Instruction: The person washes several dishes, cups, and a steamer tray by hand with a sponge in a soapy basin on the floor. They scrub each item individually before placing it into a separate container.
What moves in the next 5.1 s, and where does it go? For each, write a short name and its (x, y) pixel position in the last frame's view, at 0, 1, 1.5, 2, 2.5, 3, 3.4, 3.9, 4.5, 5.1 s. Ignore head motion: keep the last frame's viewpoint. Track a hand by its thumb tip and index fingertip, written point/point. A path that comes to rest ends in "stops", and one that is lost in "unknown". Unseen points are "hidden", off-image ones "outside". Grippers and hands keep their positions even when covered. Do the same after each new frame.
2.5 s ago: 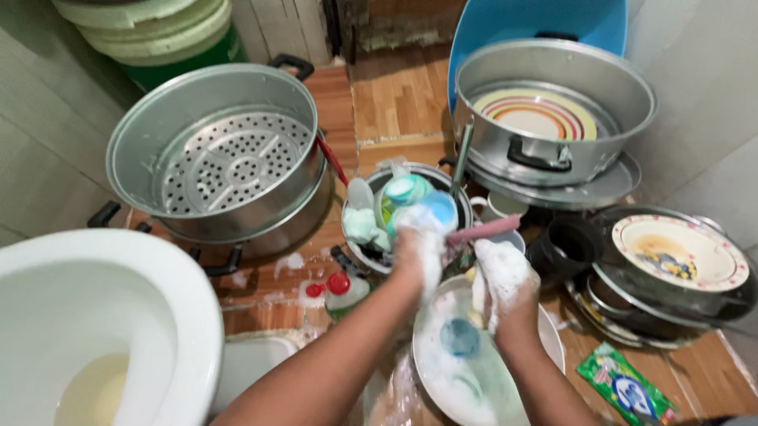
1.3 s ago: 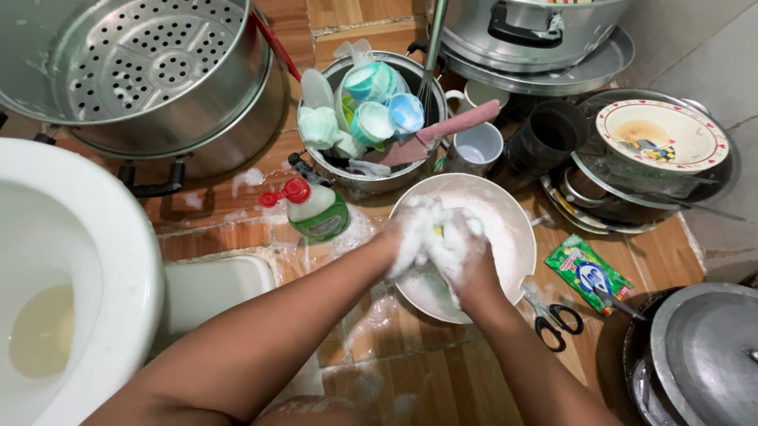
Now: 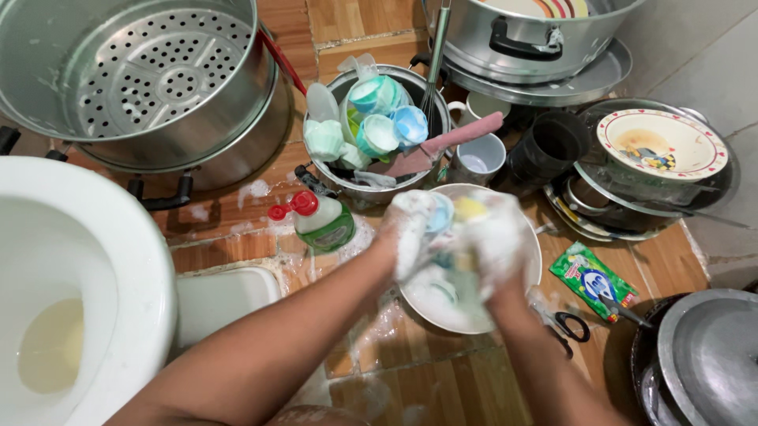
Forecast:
yellow and green sponge: (471, 213) (479, 273) (479, 273) (479, 273) (479, 273) (479, 273) (479, 273) (479, 273) (490, 236) (491, 236)
small light blue plastic cup: (436, 214) (413, 140) (399, 96) stops
left hand: (436, 202)/(448, 211) (405, 168)/(411, 174) (412, 155)/(402, 167) (441, 264)/(446, 262) (474, 283)/(527, 215) (473, 262)/(480, 234) (446, 273)/(472, 248) (466, 221)/(481, 196) (423, 231)/(442, 223) (438, 228)/(442, 216)
right hand: (468, 222)/(461, 213) (401, 209)/(403, 173) (396, 145)/(393, 98) (437, 283)/(417, 231) (498, 226)/(482, 216) (474, 245)/(469, 245) (416, 294)/(395, 241) (483, 238)/(492, 229) (483, 259)/(480, 223) (476, 261)/(495, 207)

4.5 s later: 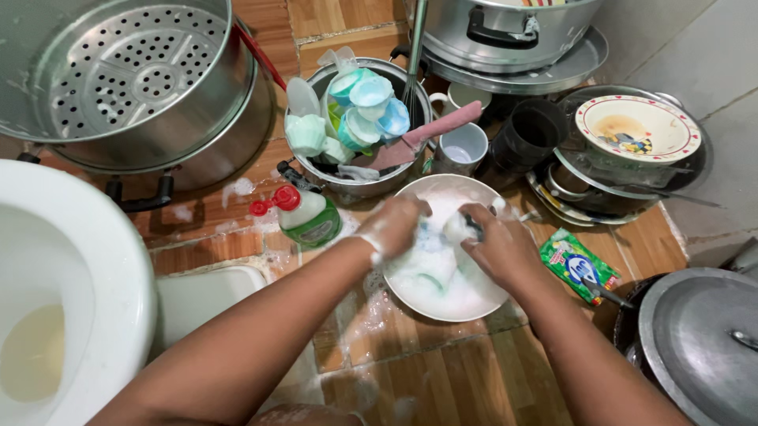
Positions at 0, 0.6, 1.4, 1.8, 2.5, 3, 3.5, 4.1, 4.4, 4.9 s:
yellow and green sponge: (468, 227) (467, 227) (465, 233) (462, 241) (446, 240) stops
left hand: (407, 225)/(426, 216) (421, 221)/(425, 210) (444, 199)/(438, 205) (445, 216)/(444, 195) (441, 214)/(443, 205) (432, 218)/(434, 213) (418, 204)/(429, 214) (431, 215)/(433, 212) (419, 207)/(430, 214) (434, 219)/(432, 226)
right hand: (467, 250)/(463, 215) (459, 253)/(476, 198) (449, 241)/(443, 221) (449, 235)/(447, 215) (443, 230)/(443, 221) (446, 246)/(444, 223) (445, 263)/(439, 232) (444, 265)/(435, 229) (459, 239)/(452, 222) (436, 249)/(438, 230)

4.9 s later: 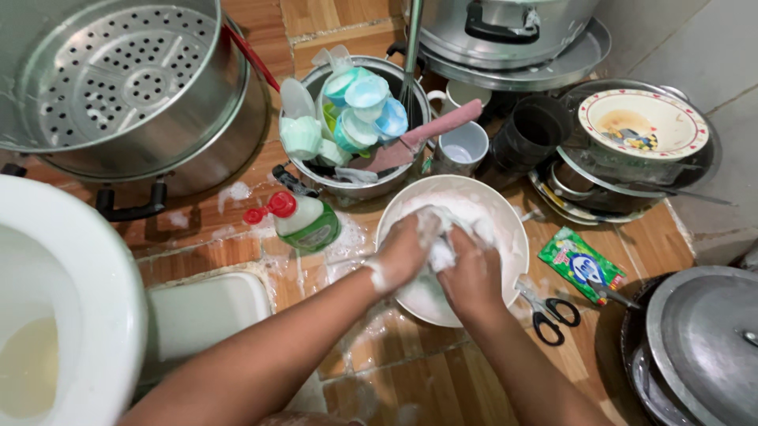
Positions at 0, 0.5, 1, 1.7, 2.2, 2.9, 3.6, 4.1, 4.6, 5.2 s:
yellow and green sponge: (442, 252) (431, 241) (438, 268) (455, 245) (443, 263) (454, 249) (467, 242) (445, 259) (443, 269) (437, 260)
small blue plastic cup: hidden hidden hidden (424, 236) (427, 225) (421, 223) (432, 230) (442, 238) (449, 230) (385, 127)
left hand: (433, 219)/(432, 226) (410, 203)/(430, 218) (429, 220)/(431, 207) (423, 209)/(439, 222) (420, 202)/(433, 213) (417, 199)/(438, 206) (413, 233)/(416, 222) (429, 246)/(426, 209) (433, 250)/(424, 210) (362, 145)/(351, 128)
right hand: (435, 251)/(437, 232) (424, 249)/(432, 218) (437, 248)/(434, 228) (445, 251)/(443, 232) (465, 280)/(432, 248) (443, 250)/(443, 231) (461, 233)/(451, 215) (460, 249)/(460, 225) (447, 234)/(463, 222) (401, 127)/(413, 129)

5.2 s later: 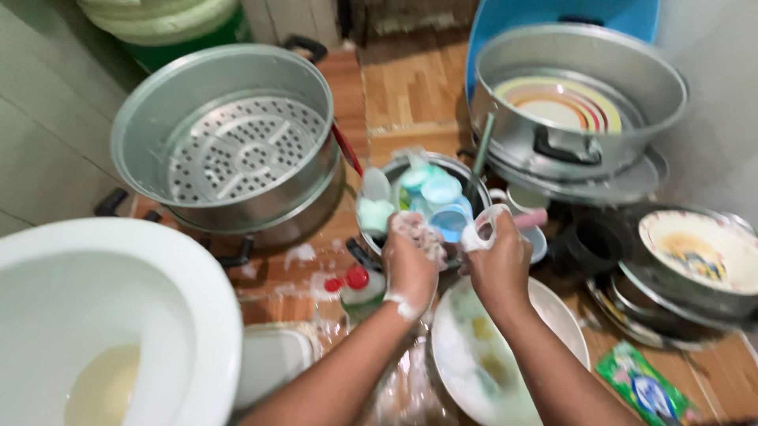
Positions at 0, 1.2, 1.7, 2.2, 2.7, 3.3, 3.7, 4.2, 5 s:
yellow and green sponge: (486, 337) (486, 337) (486, 337) (486, 337) (486, 337) (486, 337) (520, 314) (509, 322) (508, 324)
small blue plastic cup: (450, 221) (431, 206) stops
small teal plastic cup: hidden hidden (509, 323) (508, 328) (510, 321) (471, 306) (467, 308) hidden hidden
left hand: (431, 235)/(422, 220) (472, 270)/(465, 272) (484, 312)/(479, 303) (480, 324)/(479, 325) (484, 314)/(484, 314) (470, 289)/(482, 291) (468, 281)/(487, 290) (472, 306)/(467, 291) (479, 314)/(476, 295)
right hand: (468, 227)/(479, 230) (511, 331)/(493, 310) (501, 342)/(532, 320) (527, 357)/(527, 322) (519, 326)/(547, 311) (497, 345)/(518, 322) (515, 326)/(539, 305) (492, 331)/(497, 308) (492, 336)/(502, 309)

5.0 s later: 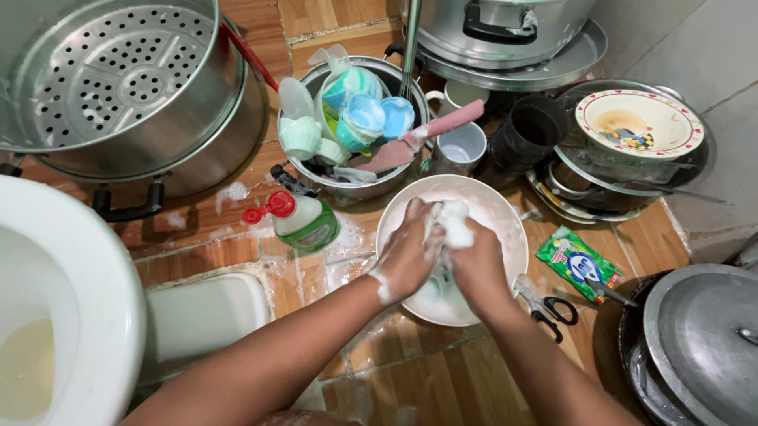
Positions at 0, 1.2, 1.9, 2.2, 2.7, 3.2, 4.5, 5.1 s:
yellow and green sponge: (454, 230) (429, 244) (446, 238) (474, 206) (437, 254) (460, 272) (476, 237) (448, 204)
small teal plastic cup: hidden (422, 217) (414, 216) (410, 216) hidden hidden (420, 218) (417, 178)
left hand: (430, 226)/(427, 209) (406, 204)/(416, 213) (427, 218)/(430, 213) (402, 191)/(425, 199) (416, 212)/(424, 211) (441, 230)/(445, 207) (414, 206)/(416, 211) (407, 193)/(386, 159)
right hand: (443, 246)/(452, 217) (422, 260)/(417, 233) (445, 255)/(447, 223) (474, 222)/(492, 202) (440, 276)/(434, 239) (454, 232)/(436, 227) (474, 229)/(467, 216) (442, 194)/(428, 196)

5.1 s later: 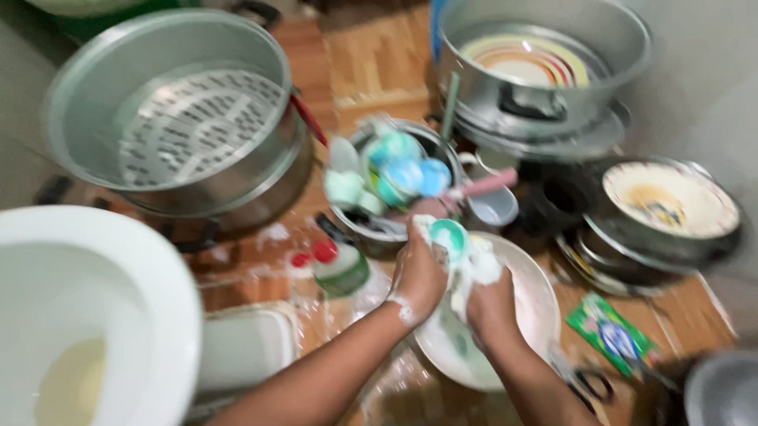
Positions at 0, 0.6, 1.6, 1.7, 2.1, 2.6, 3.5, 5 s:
yellow and green sponge: (476, 265) (479, 239) (521, 280) (521, 278) (513, 275) (471, 301) (474, 302) (491, 278)
small teal plastic cup: (447, 238) (390, 158) stops
left hand: (438, 250)/(419, 219) (411, 207)/(414, 199) (469, 285)/(460, 259) (475, 295)/(463, 258) (472, 272)/(471, 265) (450, 261)/(459, 262) (450, 273)/(446, 268) (461, 299)/(451, 288)
right hand: (469, 254)/(457, 254) (483, 223)/(469, 225) (497, 286)/(506, 275) (496, 286)/(504, 273) (488, 284)/(500, 268) (463, 307)/(468, 284) (462, 296)/(463, 288) (498, 274)/(486, 262)

